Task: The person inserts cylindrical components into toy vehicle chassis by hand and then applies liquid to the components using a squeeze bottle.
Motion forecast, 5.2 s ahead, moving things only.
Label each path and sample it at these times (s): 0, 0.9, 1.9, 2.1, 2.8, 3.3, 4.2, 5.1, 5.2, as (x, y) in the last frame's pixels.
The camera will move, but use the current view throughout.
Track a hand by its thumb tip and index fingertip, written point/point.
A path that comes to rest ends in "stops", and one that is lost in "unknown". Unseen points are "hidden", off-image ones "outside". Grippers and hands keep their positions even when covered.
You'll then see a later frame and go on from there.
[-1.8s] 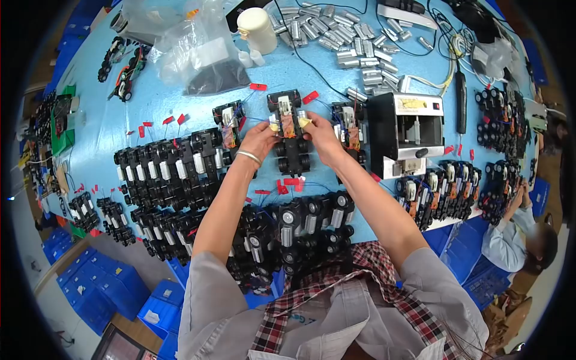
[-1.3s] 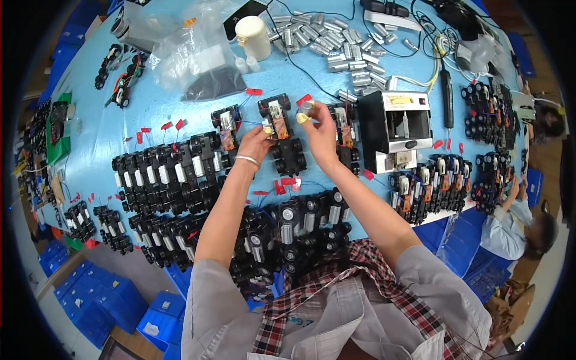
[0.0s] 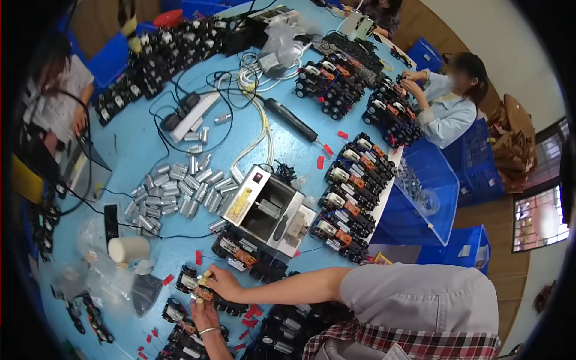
black toy truck chassis with orange circuit board: (211, 294) (228, 287) stops
black toy truck chassis with orange circuit board: (186, 324) (186, 324) (186, 324) (186, 324) (191, 321) (201, 310) (213, 308) (257, 276) (257, 276)
silver cylindrical toy tank: hidden hidden (189, 337) (191, 340) (179, 327) (189, 316) (199, 309) hidden hidden
silver cylindrical toy tank: hidden hidden (340, 243) (230, 314) (184, 306) (194, 299) (214, 301) hidden hidden
left hand: (201, 299)/(196, 291) (193, 206)/(189, 191) (185, 340)/(184, 336) (189, 341)/(189, 335) (182, 330)/(176, 323) (183, 320)/(180, 315) (200, 308)/(201, 300) (355, 236)/(326, 247) (356, 236)/(328, 245)
right hand: (207, 279)/(211, 275) (400, 192)/(399, 195) (347, 245)/(328, 235) (229, 324)/(225, 312) (186, 310)/(187, 305) (199, 301)/(198, 293) (228, 308)/(217, 297) (323, 190)/(315, 182) (323, 185)/(314, 175)

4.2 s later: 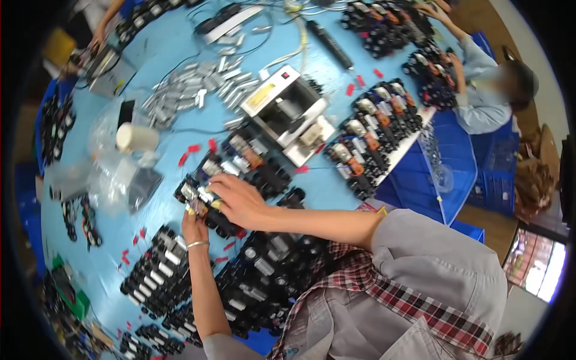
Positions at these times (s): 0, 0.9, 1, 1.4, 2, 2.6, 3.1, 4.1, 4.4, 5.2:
black toy truck chassis with orange circuit board: (206, 208) (231, 188) stops
translucent squeeze bottle with nozzle: (327, 97) (327, 97) (327, 97) (351, 85) (409, 91) (440, 99) (436, 99) stops
left hand: (193, 208)/(196, 200) (368, 169)/(337, 169) (369, 170)/(340, 168) (374, 174)/(351, 164) (394, 150)/(387, 132) (421, 117)/(405, 102) (425, 116)/(410, 101) (417, 124)/(412, 109) (417, 122)/(412, 109) (423, 124)/(418, 111)
right hand: (220, 204)/(212, 189) (348, 113)/(342, 102) (349, 108)/(343, 96) (360, 90)/(358, 76) (412, 93)/(407, 83) (439, 99)/(439, 94) (433, 100)/(434, 95) (429, 103)/(432, 95) stops

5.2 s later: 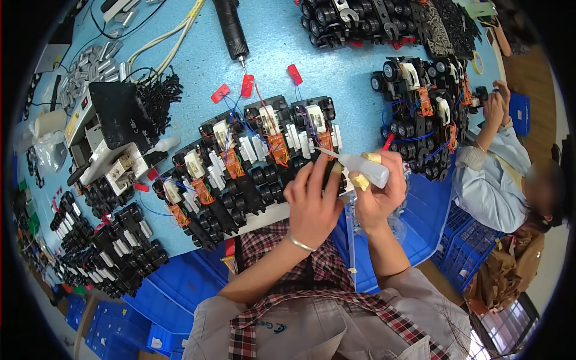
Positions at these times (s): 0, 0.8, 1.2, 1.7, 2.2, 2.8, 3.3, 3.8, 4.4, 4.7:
translucent squeeze bottle with nozzle: (368, 170) (345, 174) (308, 177) (308, 181) (284, 176) (254, 190) (240, 194) (243, 195) (223, 200) (198, 226)
left hand: (334, 197)/(332, 173) (309, 196)/(298, 170) (307, 196)/(301, 172) (299, 213)/(293, 189) (262, 206)/(245, 182) (261, 214)/(244, 190) (259, 219)/(243, 194) (226, 231)/(205, 216) (220, 224)/(200, 209) (229, 232)/(213, 216)
right hand: (350, 171)/(368, 158) (324, 174)/(342, 159) (292, 177)/(307, 161) (293, 183)/(307, 166) (265, 180)/(281, 160) (238, 196)/(249, 173) (231, 197)/(234, 177) (233, 197)/(236, 179) (219, 201)/(213, 186) (195, 230)/(191, 211)

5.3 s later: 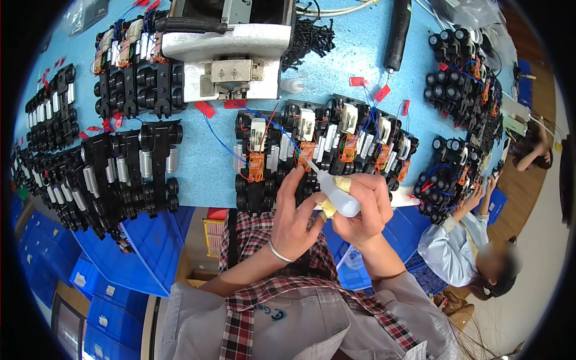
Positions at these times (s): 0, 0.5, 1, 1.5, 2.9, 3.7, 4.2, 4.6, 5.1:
translucent squeeze bottle with nozzle: (339, 195) (338, 199) (313, 193) (284, 199) (344, 210) (292, 176) (286, 186) (335, 147) outside
left hand: (319, 214)/(319, 193) (311, 218)/(308, 200) (269, 199)/(258, 180) (288, 207)/(280, 184) (318, 217)/(311, 194) (290, 207)/(283, 188) (289, 206)/(281, 189) (280, 222)/(262, 194) (151, 120)/(136, 91)
right hand: (326, 192)/(343, 180) (325, 196)/(340, 183) (296, 195)/(312, 178) (276, 198)/(281, 183) (340, 215)/(354, 188) (283, 183)/(290, 168) (278, 191)/(285, 175) (319, 152)/(320, 125) outside

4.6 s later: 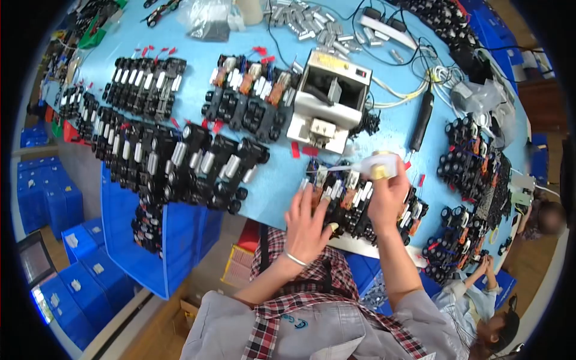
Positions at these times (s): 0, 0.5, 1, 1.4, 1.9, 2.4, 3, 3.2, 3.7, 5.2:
translucent squeeze bottle with nozzle: (378, 166) (315, 27) (300, 43) (299, 40) (275, 43) (272, 46) (291, 28) (295, 25) (289, 27) (246, 39)
left hand: (326, 224)/(324, 197) (267, 125)/(264, 103) (277, 118)/(273, 99) (279, 116)/(277, 95) (277, 119)/(283, 104) (278, 119)/(283, 105) (270, 99)/(258, 81) (278, 96)/(262, 80) (272, 96)/(256, 82) (254, 104)/(250, 82)
right hand: (371, 165)/(373, 154) (313, 29)/(314, 26) (297, 45)/(299, 42) (295, 45)/(297, 41) (276, 48)/(275, 39) (274, 51)/(270, 42) (284, 32)/(288, 28) (286, 25)/(292, 24) (283, 27)/(287, 24) (246, 44)/(246, 33)

